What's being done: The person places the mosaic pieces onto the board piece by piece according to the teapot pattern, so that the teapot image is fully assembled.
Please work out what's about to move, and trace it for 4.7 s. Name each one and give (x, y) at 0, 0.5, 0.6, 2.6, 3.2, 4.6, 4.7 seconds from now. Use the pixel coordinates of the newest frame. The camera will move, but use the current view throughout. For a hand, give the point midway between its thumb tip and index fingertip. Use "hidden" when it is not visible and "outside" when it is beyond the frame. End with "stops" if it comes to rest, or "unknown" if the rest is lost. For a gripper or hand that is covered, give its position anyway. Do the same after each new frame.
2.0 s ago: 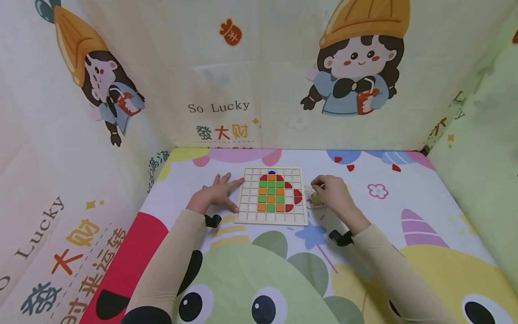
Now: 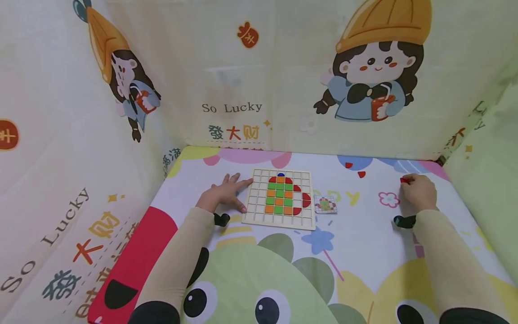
red quarter-circle mosaic piece: (404, 180) (387, 184) (381, 184) (313, 186) (283, 188) (263, 198) (262, 198)
right hand: (410, 183) (400, 188) (398, 187) (314, 188) (285, 193) (261, 198) (261, 197)

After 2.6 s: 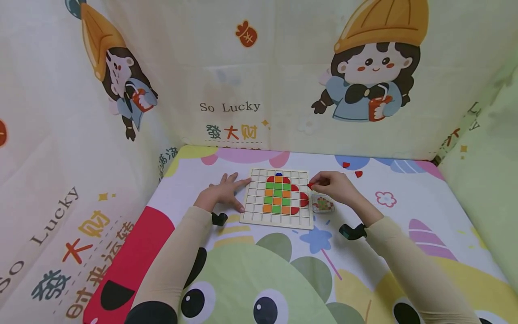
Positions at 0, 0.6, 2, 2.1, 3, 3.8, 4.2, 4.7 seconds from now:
red quarter-circle mosaic piece: (312, 185) (281, 188) (261, 198) stops
right hand: (312, 188) (283, 192) (259, 198) (259, 197) (257, 201) (260, 200) (280, 188) (334, 178)

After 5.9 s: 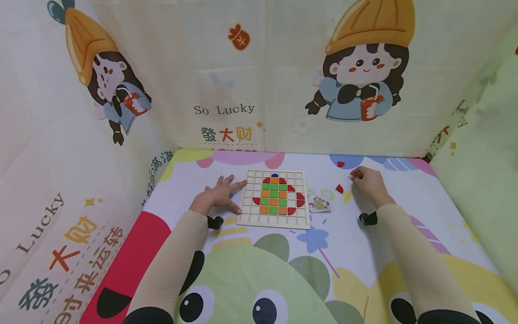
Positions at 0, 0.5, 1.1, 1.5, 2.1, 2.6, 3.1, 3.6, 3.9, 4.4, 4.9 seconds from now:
red quarter-circle mosaic piece: (340, 189) (330, 193) (324, 189) (312, 185) (294, 185) (283, 187) (271, 190) (259, 191) stops
right hand: (357, 177) (334, 193) (325, 192) (312, 185) (294, 185) (284, 187) (273, 189) (259, 190) (256, 192) stops

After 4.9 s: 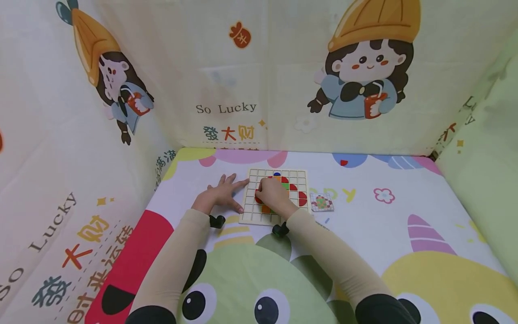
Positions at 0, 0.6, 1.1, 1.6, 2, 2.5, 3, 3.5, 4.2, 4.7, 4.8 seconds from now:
red quarter-circle mosaic piece: (343, 163) (343, 163) (343, 163) (342, 162) (342, 162) (338, 164) (336, 165) (324, 166) (289, 174) (269, 180) (265, 182)
right hand: (257, 194) (272, 184) (304, 172) (340, 166) (345, 166) (340, 167) (339, 168) (324, 168) (288, 177) (266, 185) (262, 187)

